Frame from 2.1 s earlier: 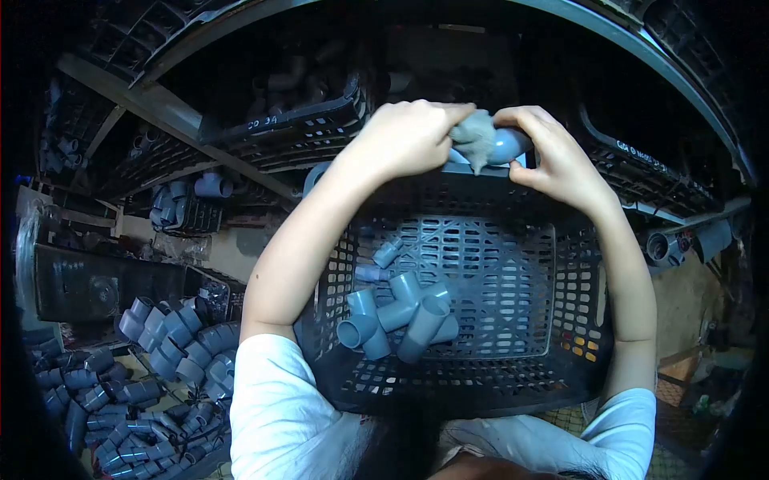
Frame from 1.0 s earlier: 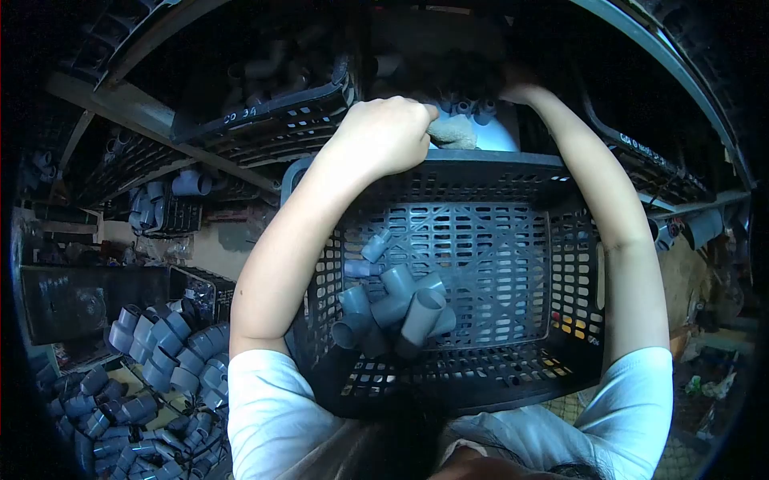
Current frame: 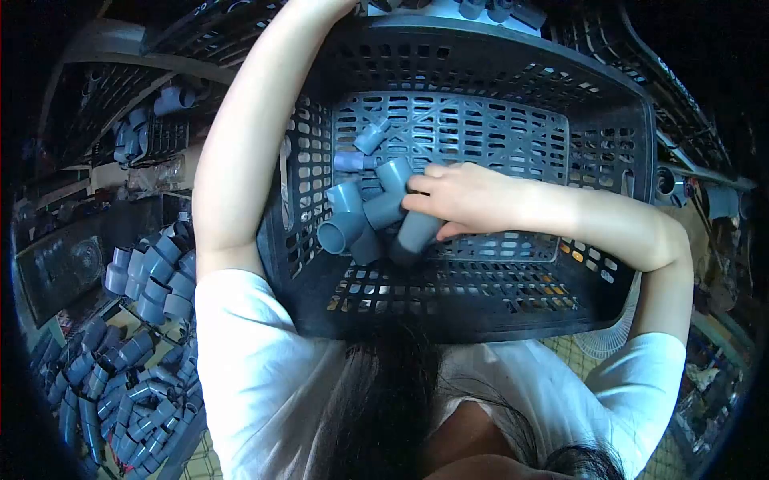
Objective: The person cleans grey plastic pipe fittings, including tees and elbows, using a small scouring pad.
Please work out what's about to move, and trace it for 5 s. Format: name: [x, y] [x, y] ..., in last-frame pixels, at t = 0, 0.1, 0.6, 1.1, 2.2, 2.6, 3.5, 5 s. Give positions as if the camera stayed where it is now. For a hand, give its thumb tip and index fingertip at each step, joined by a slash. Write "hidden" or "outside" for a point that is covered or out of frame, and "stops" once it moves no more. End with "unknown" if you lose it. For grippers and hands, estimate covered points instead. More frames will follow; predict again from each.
small grey-green scouring pad: outside outside outside outside outside outside [629, 31] outside
large grey plastic pipe tee: [419, 228] [427, 224] outside [576, 18] [567, 23] outside outside outside
right hand: [446, 241]/[415, 205] [449, 237]/[418, 202] outside unknown

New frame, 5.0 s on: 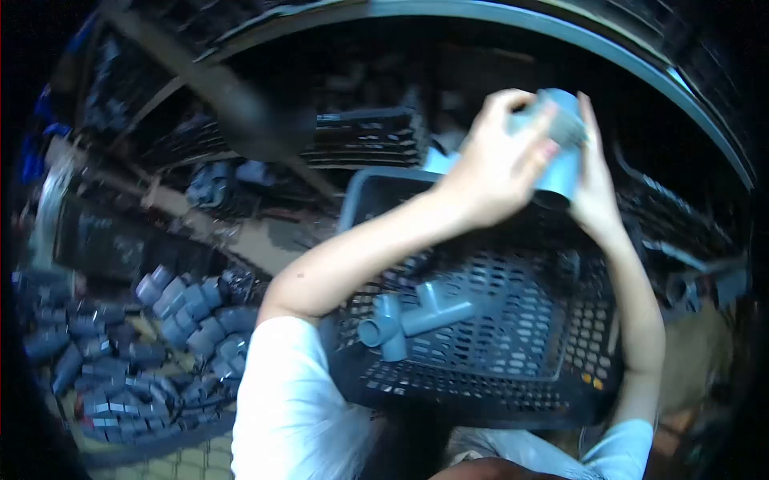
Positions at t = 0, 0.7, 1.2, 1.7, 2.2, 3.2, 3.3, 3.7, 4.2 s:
small grey-green scouring pad: [555, 125] [553, 111] [593, 192] [550, 105] [569, 157] [541, 120] [570, 169] [559, 147] [575, 153]
large grey plastic pipe tee: [558, 150] [572, 157] [555, 138] [549, 155] [545, 152] [541, 167] [545, 148] [557, 133] [582, 129]
left hand: [554, 157]/[545, 112] [544, 141]/[540, 93] [570, 205]/[597, 173] [540, 122]/[545, 89] [555, 170]/[562, 141] [527, 123]/[537, 99] [549, 166]/[563, 136] [535, 155]/[560, 125] [551, 156]/[578, 134]
right hand: [536, 166]/[582, 96] [526, 176]/[551, 109] [529, 191]/[553, 109] [507, 184]/[548, 100] [527, 171]/[541, 101] [551, 172]/[553, 126] [542, 169]/[547, 121] [528, 172]/[525, 125] [643, 118]/[561, 106]

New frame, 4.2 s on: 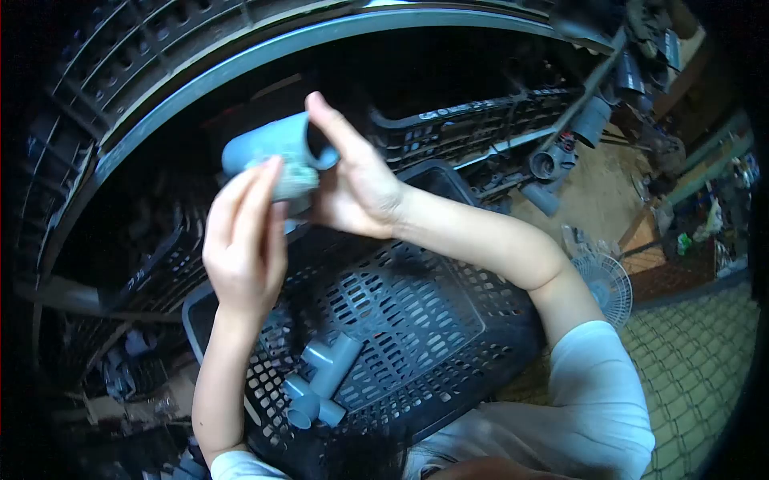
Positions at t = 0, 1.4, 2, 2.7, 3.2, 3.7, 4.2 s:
small grey-green scouring pad: [290, 179] [249, 176] [237, 173] [250, 201] [306, 181] [298, 184] [313, 196]
large grey plastic pipe tee: [279, 154] [296, 163] [297, 173] [299, 164] [299, 159] [302, 156] [306, 154]
left hand: [274, 199]/[276, 163] [237, 197]/[242, 169] [247, 196]/[234, 183] [256, 193]/[250, 175] [312, 208]/[304, 186] [306, 205]/[304, 190] [317, 231]/[319, 215]
right hand: [329, 86]/[256, 147] [296, 151]/[288, 127] [279, 156]/[277, 146] [289, 130]/[283, 155] [311, 134]/[303, 149] [307, 131]/[315, 126] [330, 119]/[290, 152]

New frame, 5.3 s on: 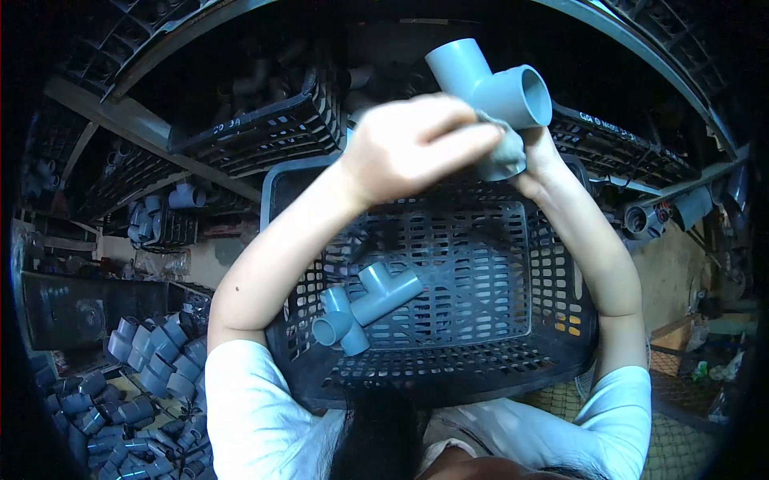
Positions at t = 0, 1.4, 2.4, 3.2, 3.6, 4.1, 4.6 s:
small grey-green scouring pad: [502, 146] [451, 107] [409, 41] [429, 88] [457, 106] [433, 72] [444, 110]
large grey plastic pipe tee: [488, 98] [507, 79] [504, 76] [475, 95] [474, 81] [514, 63] [501, 68]
left hand: [468, 143]/[495, 133] [459, 100]/[422, 100] [395, 56]/[384, 28] [442, 101]/[443, 68] [439, 125]/[462, 96] [426, 93]/[418, 61] [452, 123]/[455, 93]
right hand: [511, 80]/[479, 93] [524, 67]/[527, 44] [491, 95]/[508, 42] [486, 110]/[468, 64] [483, 108]/[471, 60] [546, 52]/[519, 58] [542, 55]/[512, 61]

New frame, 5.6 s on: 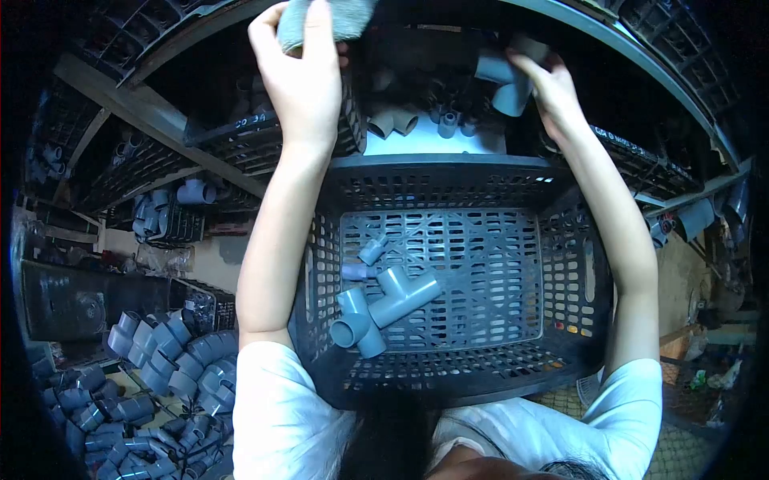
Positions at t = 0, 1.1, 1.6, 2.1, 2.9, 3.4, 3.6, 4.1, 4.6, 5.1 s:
small grey-green scouring pad: [327, 18] [322, 10] [313, 26] [364, 55] [487, 157] [555, 227] [563, 208] [515, 189] [470, 186] [501, 157]
medium grey plastic pipe tee: [404, 296] [404, 296] [404, 296] [404, 296] [481, 234] [508, 241] [512, 208] [459, 172] [447, 180] [484, 170]
left hand: [320, 8]/[301, 7] [320, 29]/[291, 17] [321, 26]/[290, 15] [334, 26]/[314, 19] [467, 183]/[467, 120] [532, 242]/[559, 203] [520, 233]/[560, 197] [471, 221]/[520, 187] [447, 213]/[476, 183] [465, 184]/[502, 160]
right hand: [507, 59]/[519, 46] [406, 64]/[394, 54] [404, 60]/[390, 49] [437, 169]/[431, 157] [508, 238]/[479, 224] [530, 212]/[490, 222] [546, 191]/[504, 207] [498, 165]/[453, 171] [484, 171]/[451, 166] [523, 165]/[483, 164]

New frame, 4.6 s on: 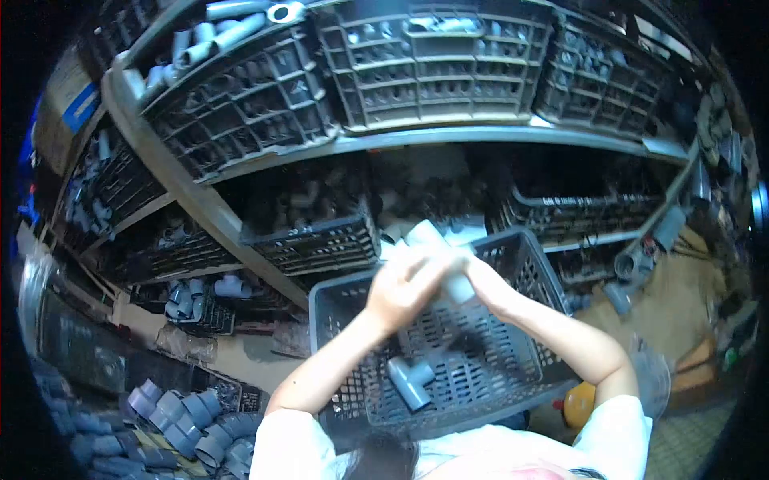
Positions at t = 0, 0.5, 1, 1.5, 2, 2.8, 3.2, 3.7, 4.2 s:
small grey-green scouring pad: [449, 260] [469, 241] [502, 254] [488, 285] [469, 279] [499, 265] [461, 237] [452, 214] [452, 217]
medium grey plastic pipe tee: [440, 263] [463, 254] [484, 262] [473, 271] [471, 289] [473, 248] [462, 253] [462, 231] [470, 236]
left hand: [440, 279]/[452, 257] [451, 263]/[469, 243] [482, 278]/[513, 255] [466, 301]/[496, 288] [453, 294]/[467, 275] [478, 281]/[495, 268] [454, 254]/[459, 233] [454, 238]/[457, 215] [449, 237]/[452, 217]
right hand: [458, 251]/[441, 254] [486, 243]/[463, 249] [508, 257]/[491, 248] [495, 262]/[481, 257] [483, 268]/[471, 271] [485, 231]/[476, 231] [481, 219]/[454, 232] [489, 201]/[458, 210] [490, 210]/[462, 224]

